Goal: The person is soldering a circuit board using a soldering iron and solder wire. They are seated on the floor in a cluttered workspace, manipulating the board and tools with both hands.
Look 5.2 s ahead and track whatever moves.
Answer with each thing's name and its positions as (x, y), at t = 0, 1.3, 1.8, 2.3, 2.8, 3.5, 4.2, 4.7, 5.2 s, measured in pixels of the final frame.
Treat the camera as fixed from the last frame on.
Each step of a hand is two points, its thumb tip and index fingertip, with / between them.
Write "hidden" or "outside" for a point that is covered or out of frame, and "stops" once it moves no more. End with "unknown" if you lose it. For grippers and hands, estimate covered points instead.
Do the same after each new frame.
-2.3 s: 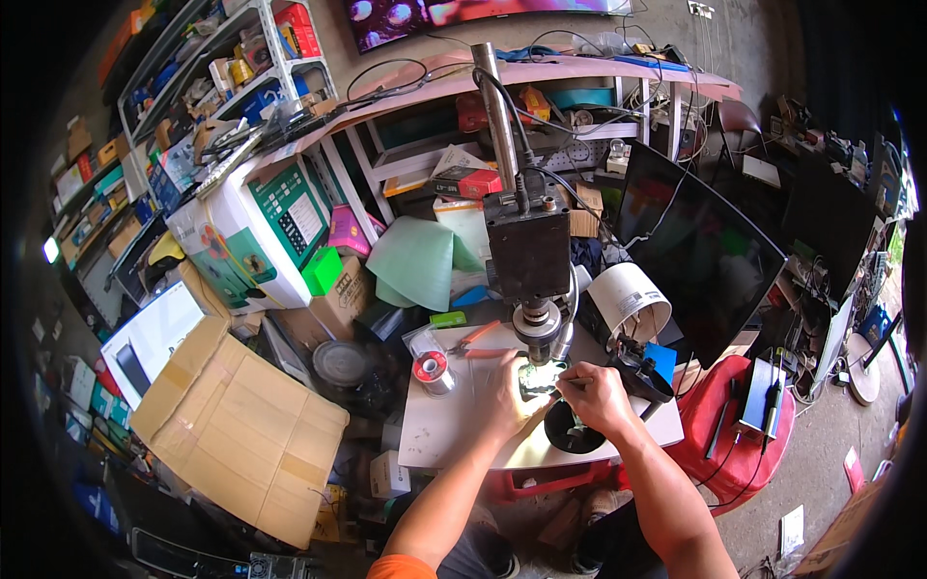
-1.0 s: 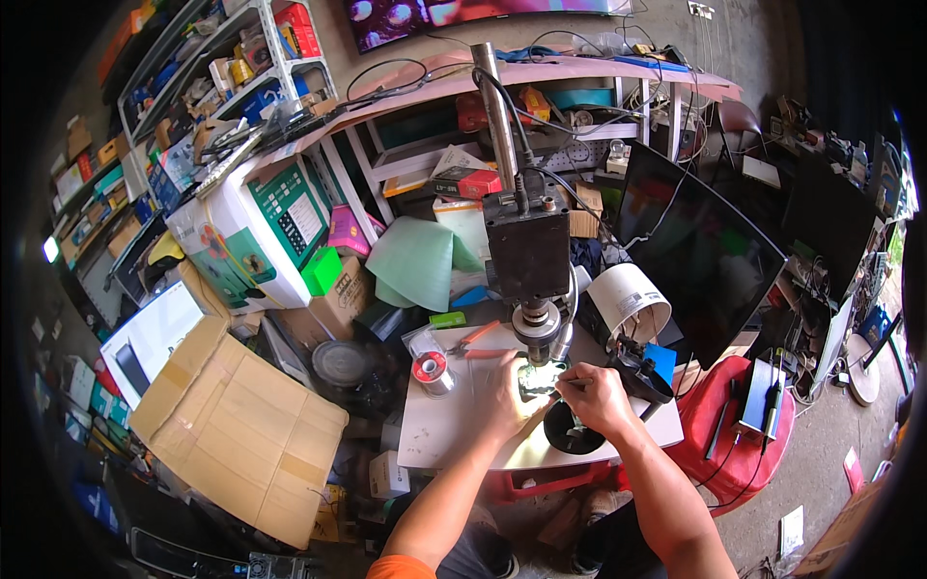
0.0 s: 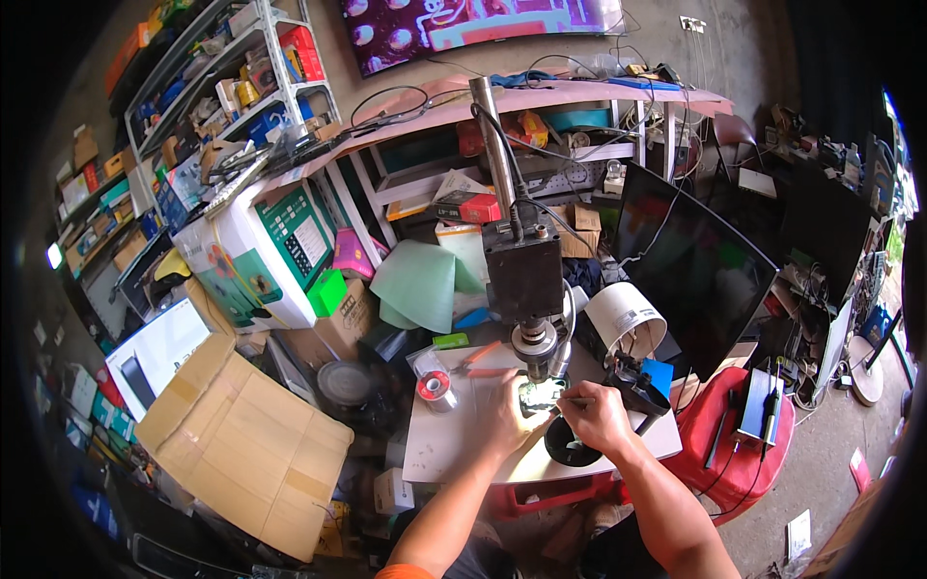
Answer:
curved metal tweezers: (572, 401) (585, 403) (631, 398) (633, 395) (563, 469) (529, 458) (532, 463) (452, 551) (439, 557)
left hand: (550, 413)/(522, 376) (548, 415)/(522, 373) (547, 415)/(522, 370) (543, 413)/(520, 365) (358, 514)/(347, 498) (402, 561)/(383, 550) (406, 534)/(389, 525) (412, 565)/(389, 545) (389, 558)/(375, 545)
right hand: (563, 404)/(566, 401) (572, 406)/(576, 399) (618, 398)/(622, 390) (624, 392)/(626, 381) (557, 476)/(556, 456) (528, 463)/(531, 446) (528, 469)/(530, 454) (445, 556)/(448, 548) (430, 563)/(435, 558)

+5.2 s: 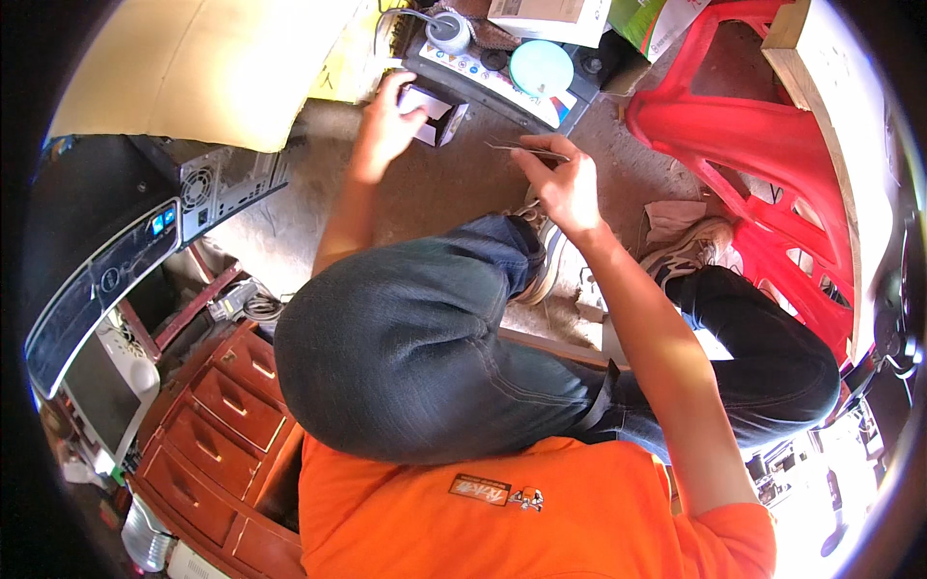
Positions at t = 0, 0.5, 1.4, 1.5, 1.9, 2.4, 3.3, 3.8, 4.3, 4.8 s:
curved metal tweezers: (533, 151) (467, 130) (449, 120) (459, 121) (675, 166) hidden hidden (896, 220) stops
small dark flip-lid parts box: (432, 116) (420, 114) (400, 107) (401, 110) (465, 134) hidden hidden hidden hidden hidden
left hand: (426, 108)/(411, 79) (375, 127)/(361, 127) (380, 129)/(364, 128) (379, 130)/(363, 127) (388, 131)/(373, 117) unknown
right hand: (516, 156)/(522, 145) (457, 136)/(461, 127) (442, 125)/(444, 118) (447, 125)/(448, 120) (600, 147)/(581, 121) unknown

